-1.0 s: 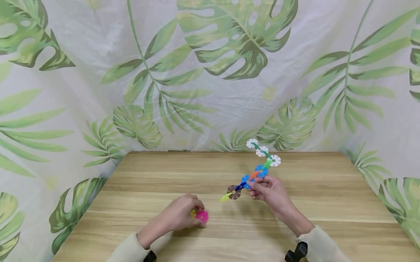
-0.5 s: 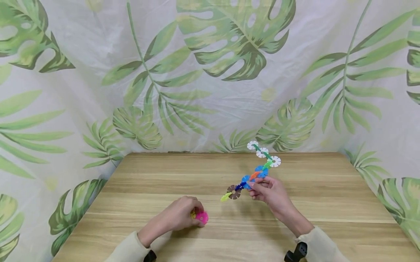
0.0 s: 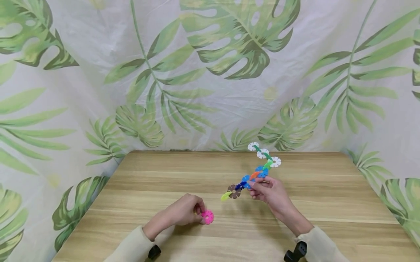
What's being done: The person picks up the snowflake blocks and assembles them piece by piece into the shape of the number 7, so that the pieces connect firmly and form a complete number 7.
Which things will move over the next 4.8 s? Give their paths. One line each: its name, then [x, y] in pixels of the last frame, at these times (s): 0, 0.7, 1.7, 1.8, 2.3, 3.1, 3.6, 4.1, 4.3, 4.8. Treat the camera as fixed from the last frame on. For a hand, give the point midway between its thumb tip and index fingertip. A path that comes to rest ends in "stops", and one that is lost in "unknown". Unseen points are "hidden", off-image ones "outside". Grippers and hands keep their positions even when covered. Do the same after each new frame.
pink snowflake block: [207, 217] [218, 204] [219, 201] [219, 201] [219, 200] stops
left hand: [197, 216] [209, 207] [209, 204] [209, 204] [210, 199] [212, 197] [214, 196] [210, 198] [209, 199] [191, 213]

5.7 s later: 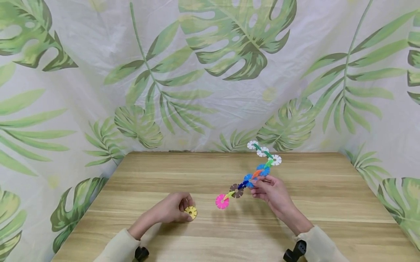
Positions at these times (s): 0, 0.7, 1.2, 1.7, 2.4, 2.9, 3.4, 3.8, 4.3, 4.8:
multicolored snowflake block chain: [256, 174] [259, 172] [258, 172] [258, 171] [259, 172] [259, 172] [259, 173] [254, 178] [247, 185] [244, 189]
pink snowflake block: [222, 202] [224, 197] [223, 197] [223, 196] [224, 195] [223, 193] [232, 204] [241, 218] [250, 230] [248, 234]
yellow snowflake block: [190, 213] [213, 205] [214, 202] [214, 200] [216, 200] [216, 197] [225, 211] [239, 231] [251, 243] [249, 247]
left hand: [185, 212] [202, 205] [204, 205] [205, 203] [208, 202] [208, 199] [212, 206] [204, 190] [199, 171] [202, 170]
right hand: [244, 181] [246, 178] [245, 178] [245, 178] [246, 179] [246, 178] [249, 178] [244, 183] [240, 189] [238, 193]

